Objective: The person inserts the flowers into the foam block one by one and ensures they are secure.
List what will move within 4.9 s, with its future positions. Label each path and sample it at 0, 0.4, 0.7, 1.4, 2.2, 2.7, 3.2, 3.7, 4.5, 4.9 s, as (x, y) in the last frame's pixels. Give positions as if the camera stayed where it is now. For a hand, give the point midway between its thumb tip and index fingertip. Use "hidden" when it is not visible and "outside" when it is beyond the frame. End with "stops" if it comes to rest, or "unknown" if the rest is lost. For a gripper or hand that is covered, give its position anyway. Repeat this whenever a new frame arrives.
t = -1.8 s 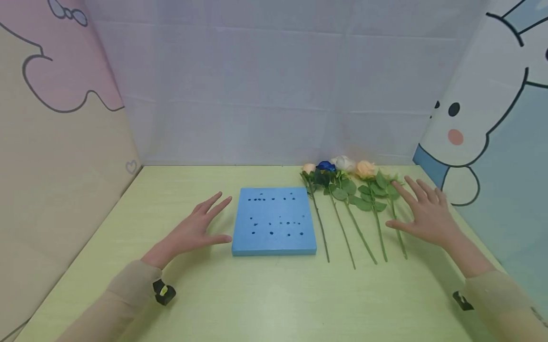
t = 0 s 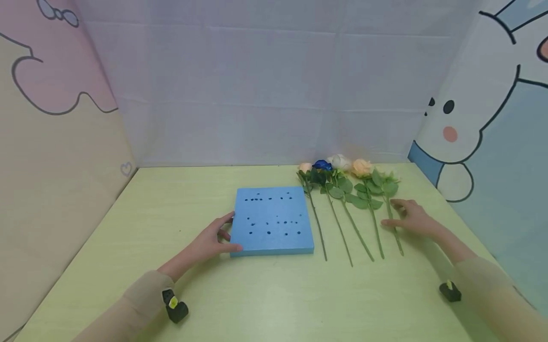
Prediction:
cream white rose: (388, 199) (388, 199) (388, 200) (388, 199) (388, 180) (368, 164) (333, 151) (303, 145) (268, 135) (256, 135)
right hand: (386, 211) (385, 212) (386, 210) (387, 208) (387, 187) (366, 172) (332, 161) (301, 158) (266, 150) (255, 150)

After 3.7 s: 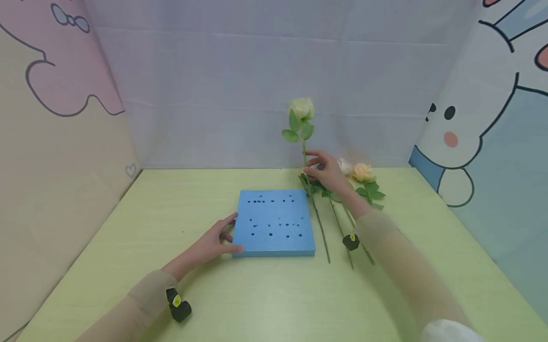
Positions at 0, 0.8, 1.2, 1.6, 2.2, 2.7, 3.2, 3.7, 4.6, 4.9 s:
cream white rose: (305, 148) (270, 138) (259, 138) (255, 139) (256, 143) (253, 144) (254, 145) (256, 146) stops
right hand: (302, 161) (269, 152) (258, 152) (255, 153) (253, 158) (251, 159) (252, 158) (253, 161) (254, 167) (254, 167)

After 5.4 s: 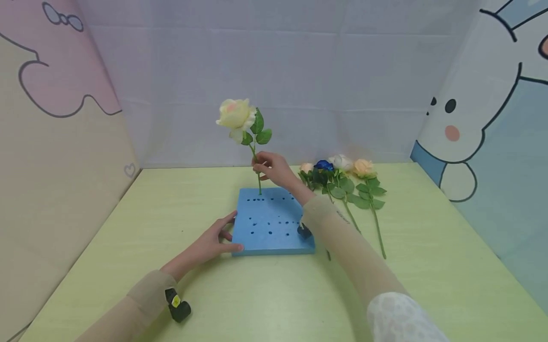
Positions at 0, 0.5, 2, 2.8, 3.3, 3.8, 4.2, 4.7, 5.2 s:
right hand: (251, 167) (252, 167) (252, 165) (260, 164) (267, 166) (280, 169) (296, 174) (323, 178) (353, 179)

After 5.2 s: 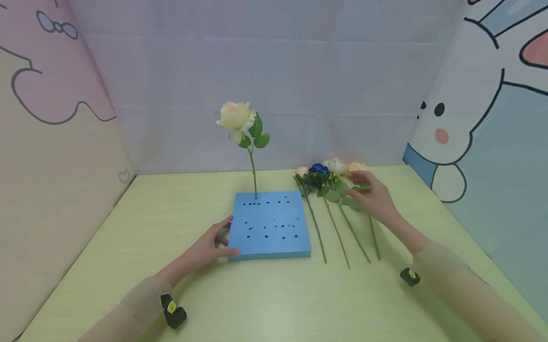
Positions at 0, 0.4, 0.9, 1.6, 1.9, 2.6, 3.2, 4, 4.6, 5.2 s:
peach orange rose: (363, 190) (363, 190) (363, 190) (363, 190) (363, 190) (366, 200) (365, 199) (367, 185) (360, 171) (348, 158)
right hand: (347, 182) (361, 187) (367, 198) (365, 208) (364, 212) (363, 213) (365, 210) (367, 194) (361, 180) (349, 171)

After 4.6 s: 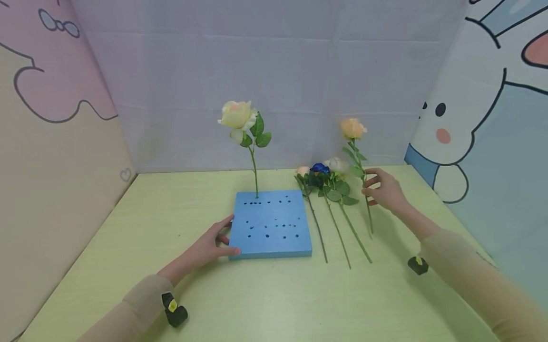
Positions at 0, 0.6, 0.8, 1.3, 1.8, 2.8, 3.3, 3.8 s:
peach orange rose: (363, 174) (350, 161) (345, 156) (332, 146) (320, 139) (301, 137) (295, 136) (290, 136)
right hand: (362, 180) (351, 171) (345, 167) (330, 162) (317, 157) (296, 154) (290, 153) (287, 154)

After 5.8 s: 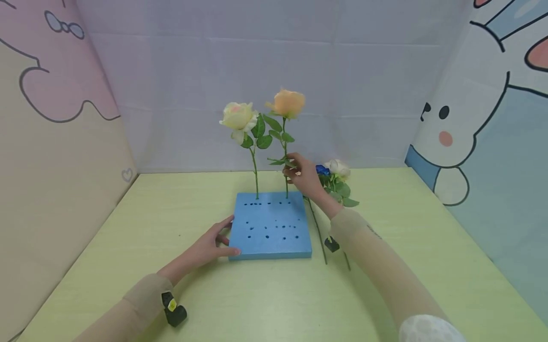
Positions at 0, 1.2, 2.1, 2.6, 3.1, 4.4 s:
right hand: (282, 164) (281, 163) (303, 163) (328, 171) (344, 187) (343, 215)

